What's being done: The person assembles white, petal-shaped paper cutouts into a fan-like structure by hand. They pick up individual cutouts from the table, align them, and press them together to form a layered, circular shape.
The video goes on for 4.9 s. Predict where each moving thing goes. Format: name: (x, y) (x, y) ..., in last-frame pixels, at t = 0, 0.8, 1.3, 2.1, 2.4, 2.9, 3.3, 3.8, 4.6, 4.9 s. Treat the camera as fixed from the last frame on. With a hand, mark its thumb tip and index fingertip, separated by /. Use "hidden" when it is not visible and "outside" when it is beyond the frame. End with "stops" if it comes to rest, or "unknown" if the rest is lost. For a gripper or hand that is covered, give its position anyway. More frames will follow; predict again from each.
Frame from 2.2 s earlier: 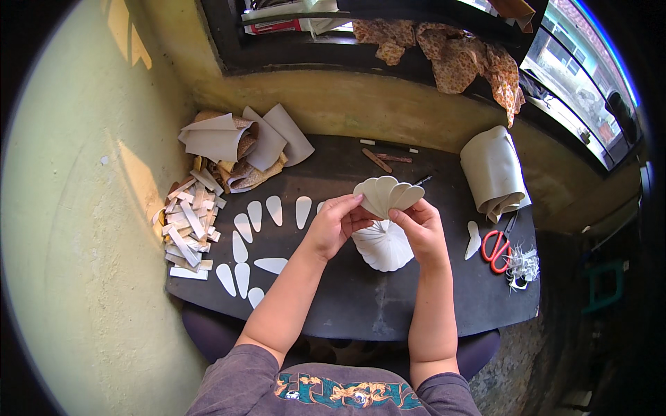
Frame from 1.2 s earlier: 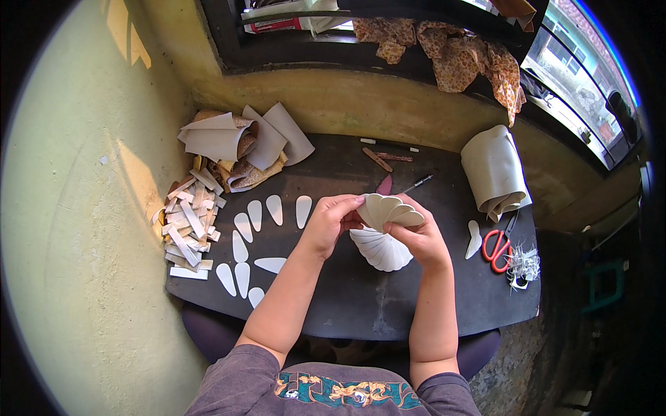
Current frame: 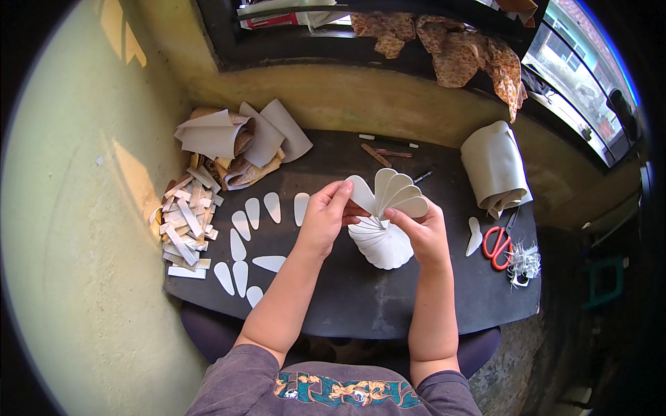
small fan of white paper petals: (391, 193) (389, 195) (386, 197) (386, 198) (384, 197) (386, 197) (396, 185) (407, 189) (402, 191) (400, 188)
round spiral of white paper petals: (383, 243) (383, 243) (383, 243) (383, 243) (383, 243) (383, 243) (383, 243) (383, 243) (378, 217) (379, 211)
left hand: (349, 182)/(362, 188) (363, 192)/(370, 190) (368, 203)/(374, 193) (364, 201)/(374, 197) (372, 205)/(374, 193) (375, 205)/(377, 195) (381, 210)/(381, 204) (368, 201)/(354, 185) (365, 198)/(364, 185) (364, 195)/(364, 181)
right hand: (388, 213)/(391, 202) (388, 214)/(387, 199) (385, 217)/(386, 203) (384, 216)/(386, 201) (383, 215)/(384, 200) (383, 214)/(382, 205) (389, 205)/(388, 199) (400, 204)/(402, 198) (397, 206)/(397, 202) (394, 205)/(396, 203)

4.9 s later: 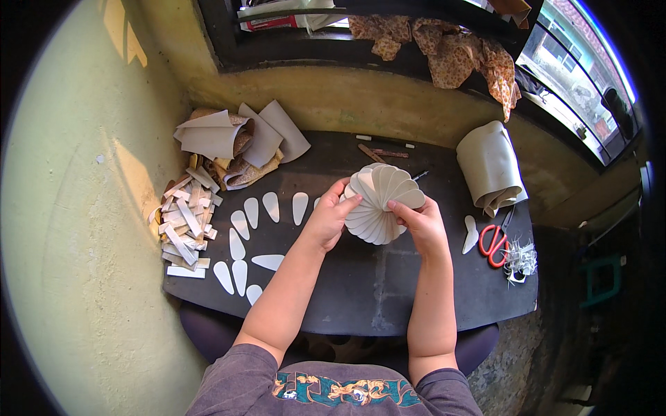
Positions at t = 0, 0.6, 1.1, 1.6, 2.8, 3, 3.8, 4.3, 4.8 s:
left hand: (361, 194)/(362, 181) (362, 194)/(363, 180) (361, 195)/(362, 179) (362, 191)/(362, 181) (365, 190)/(364, 182) (363, 191)/(362, 183) (373, 204)/(367, 185) stops
right hand: (391, 204)/(393, 201) (389, 203)/(392, 201) (390, 202)/(392, 198) (387, 206)/(387, 200) (380, 215)/(380, 208) (378, 214)/(377, 208) (383, 213)/(382, 203) (384, 211)/(383, 200) (382, 210)/(381, 207)

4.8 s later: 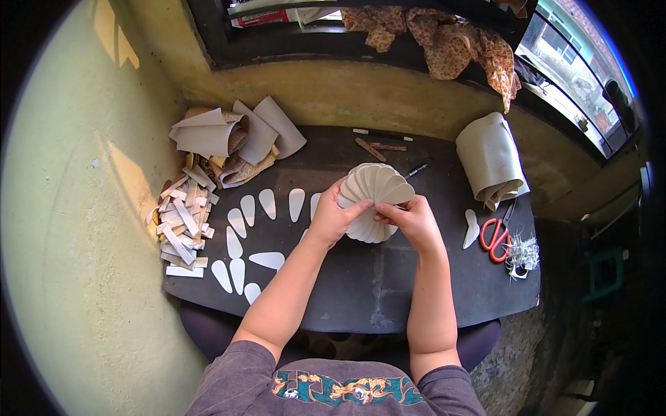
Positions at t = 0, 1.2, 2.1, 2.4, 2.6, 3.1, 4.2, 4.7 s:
round spiral of white paper petals: (373, 205) (367, 196) (375, 177) (375, 179) (372, 177) (368, 196) (367, 215) (367, 215)
left hand: (372, 201)/(367, 180) (357, 194)/(354, 174) (326, 173)/(339, 171) (346, 178)/(344, 159) (325, 171)/(335, 167) (316, 164)/(325, 164) (259, 110)/(285, 91) (315, 157)/(335, 146)
right hand: (380, 205)/(379, 203) (414, 186)/(403, 182) (404, 198)/(402, 176) (406, 198)/(403, 178) (403, 197)/(403, 177) (389, 200)/(384, 196) (305, 289)/(285, 261) (297, 296)/(292, 286)

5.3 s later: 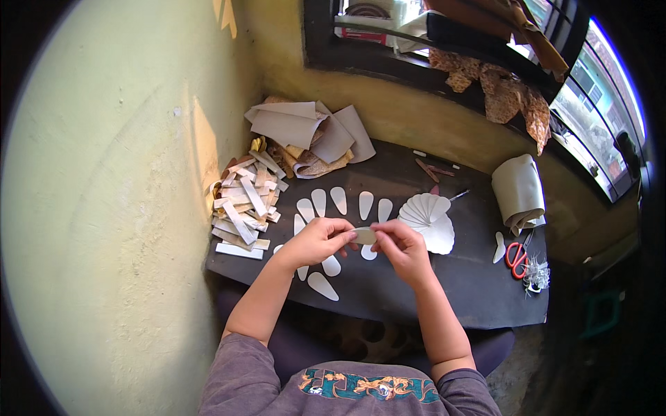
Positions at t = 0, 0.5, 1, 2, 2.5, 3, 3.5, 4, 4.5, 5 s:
white paper petal cutout: (363, 235) (330, 201) (336, 206) (343, 206) (352, 210) stops
white paper petal cutout: (368, 251) (369, 238) (359, 214) (368, 220) (364, 213) stops
left hand: (354, 235)/(357, 234) (324, 213)/(333, 211) (319, 209)/(329, 199) (338, 215)/(333, 210) (346, 220)/(346, 211) (341, 218)/(345, 215) (345, 222)/(346, 218) stops
right hand: (382, 233)/(376, 228) (368, 252)/(376, 230) (376, 213)/(369, 203) (377, 221)/(378, 210) (369, 216)/(369, 210) (367, 218)/(367, 209) (365, 218)/(366, 206) (364, 217)/(366, 207) (364, 218)/(368, 204) (363, 217)/(368, 202)

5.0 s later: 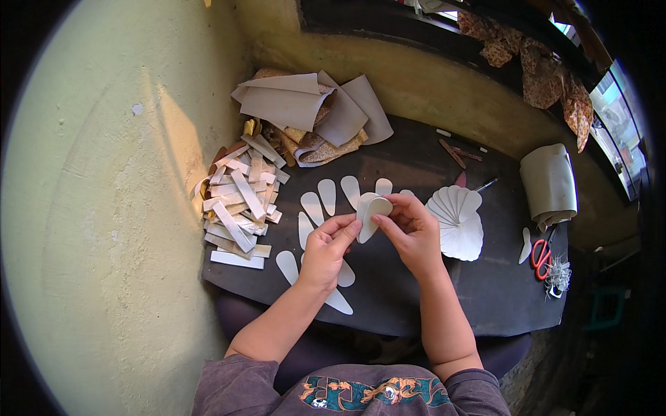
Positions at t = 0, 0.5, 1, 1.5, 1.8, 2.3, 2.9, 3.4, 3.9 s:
left hand: (357, 225)/(360, 219) (354, 222)/(357, 217) (346, 216)/(350, 211) (353, 219)/(359, 214) (355, 221)/(359, 214) stops
right hand: (377, 219)/(383, 200) (377, 218)/(383, 204) (390, 213)/(395, 197) (380, 216)/(384, 203) (385, 214)/(389, 201) stops

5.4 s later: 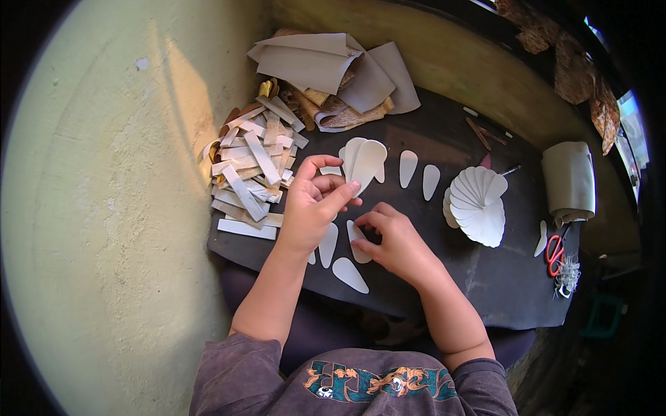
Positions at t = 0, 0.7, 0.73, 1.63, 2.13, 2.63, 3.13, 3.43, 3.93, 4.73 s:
white paper petal cutout: (353, 160) (338, 158) (340, 159) (371, 179) (372, 177) (370, 177) (373, 178) (369, 179) (337, 160) (374, 178)
white paper petal cutout: (368, 163) (352, 160) (355, 161) (383, 179) (383, 177) (383, 176) (384, 176) (382, 179) (350, 158) (386, 177)
white paper petal cutout: (358, 242) (391, 209) (397, 205) (398, 182) (400, 179) (399, 180) (399, 180) (396, 181) (365, 160) (398, 177)
white paper petal cutout: (350, 275) (350, 275) (350, 275) (350, 275) (350, 275) (350, 275) (350, 275) (350, 275) (351, 276) (410, 191)
left hand: (355, 185)/(342, 163) (350, 180)/(344, 169) (352, 181)/(347, 169) (377, 199)/(378, 191) (377, 199)/(380, 192) (379, 200)/(381, 192) (384, 205)/(383, 193) (385, 208)/(378, 187) (357, 191)/(349, 166) (385, 206)/(388, 196)
right hand: (359, 248)/(362, 225) (395, 221)/(387, 210) (402, 217)/(393, 205) (405, 200)/(406, 183) (406, 197)/(407, 182) (405, 196)/(406, 183) (405, 195)/(407, 182) (402, 197)/(404, 183) (355, 274)/(351, 257) (417, 189)/(423, 176)

